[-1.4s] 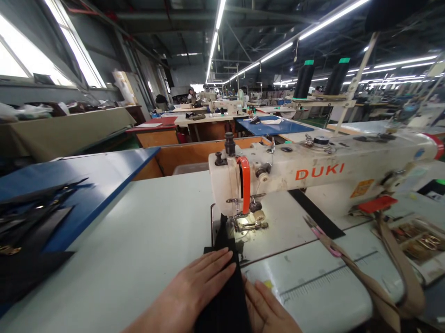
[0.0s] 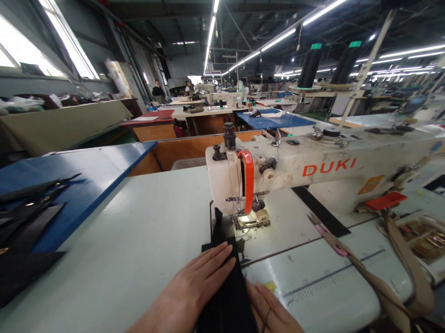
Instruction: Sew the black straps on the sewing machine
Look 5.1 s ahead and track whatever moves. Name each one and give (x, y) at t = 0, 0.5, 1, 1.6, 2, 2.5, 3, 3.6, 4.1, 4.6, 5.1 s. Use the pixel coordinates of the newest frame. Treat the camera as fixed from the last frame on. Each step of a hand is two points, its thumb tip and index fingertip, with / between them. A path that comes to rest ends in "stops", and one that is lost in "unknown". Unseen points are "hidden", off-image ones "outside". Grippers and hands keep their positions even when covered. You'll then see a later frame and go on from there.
black zippered fabric strap: (227, 296) (227, 303) (227, 306) (231, 278) (230, 271) (230, 269) (231, 268) (231, 272) (231, 281) stops
left hand: (218, 282)/(240, 262) (210, 286)/(237, 264) (208, 301)/(235, 265) (221, 260)/(239, 241) (221, 251)/(239, 234) (224, 253)/(241, 235) (223, 251)/(240, 234) (220, 254)/(238, 241) outside outside outside
right hand: (246, 321)/(221, 319) (254, 323)/(240, 299) (236, 272)/(233, 273) (237, 251)/(236, 253) (238, 244)/(238, 250) (236, 246)/(240, 252) (237, 247)/(239, 251) (239, 248)/(239, 249) (272, 306)/(255, 301) outside outside

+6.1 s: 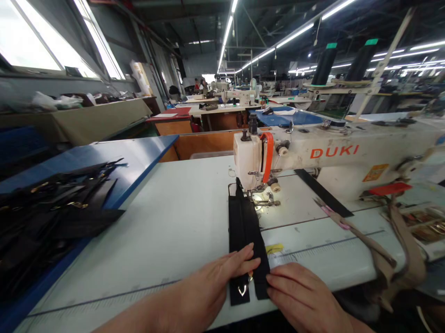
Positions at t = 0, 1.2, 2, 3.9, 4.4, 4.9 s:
black zippered fabric strap: (245, 237) (248, 235) (247, 240) (248, 227) (247, 233) (247, 247)
left hand: (217, 287)/(255, 251) (255, 293)/(269, 277) (251, 223)/(250, 206) (244, 236)/(253, 213) stops
right hand: (283, 300)/(268, 295) (273, 298)/(265, 277) (271, 274)/(262, 275) (265, 247)/(257, 252) (258, 249)/(255, 256) (254, 240)/(252, 237)

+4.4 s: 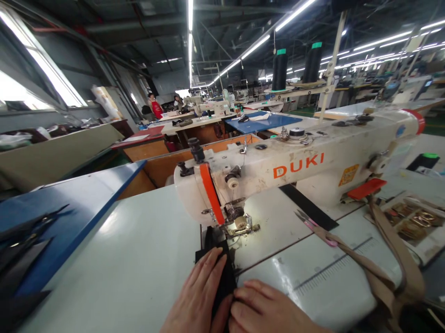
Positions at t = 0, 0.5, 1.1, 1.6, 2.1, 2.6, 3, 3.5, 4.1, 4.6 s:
black zippered fabric strap: (220, 291) (222, 311) (217, 296) (212, 283) (216, 292) (222, 288) (223, 292) (223, 292) (213, 289) (214, 279)
left hand: (221, 294)/(226, 258) (219, 292)/(227, 260) (216, 254)/(219, 243) (211, 256)/(218, 251) (215, 249)/(218, 244) (218, 232)/(225, 220) (219, 230)/(222, 224) (214, 231)/(215, 227) (204, 298)/(206, 301) (210, 292)/(207, 294)
right hand: (231, 322)/(233, 324) (231, 296)/(230, 291) (230, 288)/(224, 279) (225, 280)/(222, 278) (229, 284)/(224, 273) (231, 260)/(226, 255) (231, 256)/(228, 256) (230, 256)/(228, 255) (255, 291)/(243, 286) (216, 313)/(218, 300)

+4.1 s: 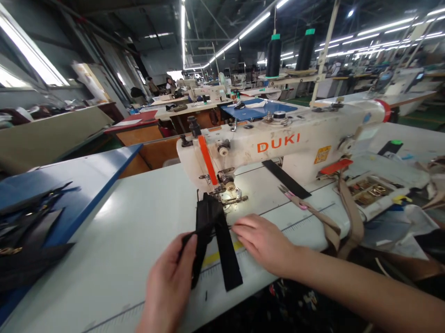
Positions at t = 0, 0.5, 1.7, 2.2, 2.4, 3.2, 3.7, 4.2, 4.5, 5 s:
black zippered fabric strap: (207, 233) (208, 228) (215, 234) (213, 236) (213, 233) (209, 211) (207, 203) stops
left hand: (201, 236)/(202, 241) (205, 230)/(203, 236) (224, 266)/(234, 251) (223, 265)/(234, 254) (223, 263)/(233, 255) (221, 231)/(228, 229) (221, 217)/(225, 214) (216, 228)/(223, 223) (218, 230)/(224, 226) (215, 232)/(225, 228)
right hand: (239, 236)/(230, 235) (210, 249)/(211, 243) (244, 289)/(231, 279) (226, 224)/(227, 227) (226, 222)/(228, 227) (226, 214)/(223, 214) (228, 211)/(225, 213) (236, 237)/(234, 240) (236, 236)/(233, 240) (235, 226)/(231, 232)

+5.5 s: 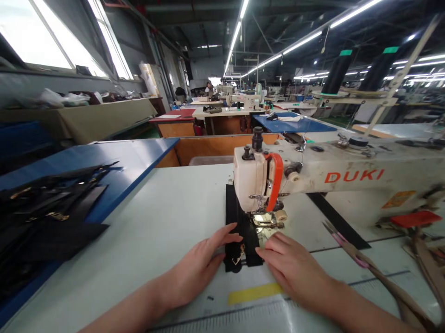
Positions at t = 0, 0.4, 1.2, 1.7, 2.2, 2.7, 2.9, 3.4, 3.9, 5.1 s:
black zippered fabric strap: (239, 227) (238, 224) (241, 221) (244, 223) (243, 223) (240, 222) (240, 222) (239, 218) (239, 214) (207, 293)
left hand: (218, 254)/(238, 228) (217, 251)/(234, 232) (251, 262)/(259, 254) (247, 263)/(255, 252) (252, 263)/(259, 255) (250, 263)/(258, 256) (250, 263)/(258, 254) (250, 248)/(258, 241) (248, 235)/(254, 230) outside
right hand: (268, 258)/(256, 258) (270, 260)/(255, 259) (272, 273)/(264, 274) (270, 273)/(268, 274) (274, 271)/(271, 280) (269, 265)/(262, 263) (268, 264)/(261, 262) (265, 248)/(262, 250) (263, 241)/(258, 240) (258, 330)/outside

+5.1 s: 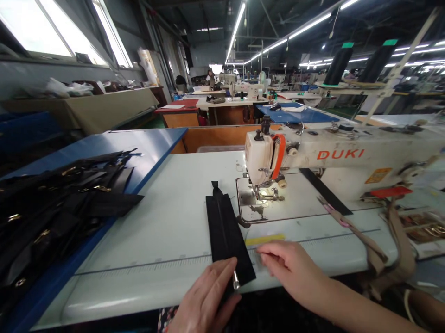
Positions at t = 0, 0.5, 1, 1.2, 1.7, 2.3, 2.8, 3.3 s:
black zippered fabric strap: (227, 235) (235, 248) (224, 252) (227, 251) (229, 262) (233, 251) (192, 229) hidden
right hand: (262, 256)/(255, 264) (237, 238)/(243, 244) (227, 250)/(222, 251) (231, 249)/(227, 254) (236, 243)/(244, 248) (242, 217)/(248, 228) unknown

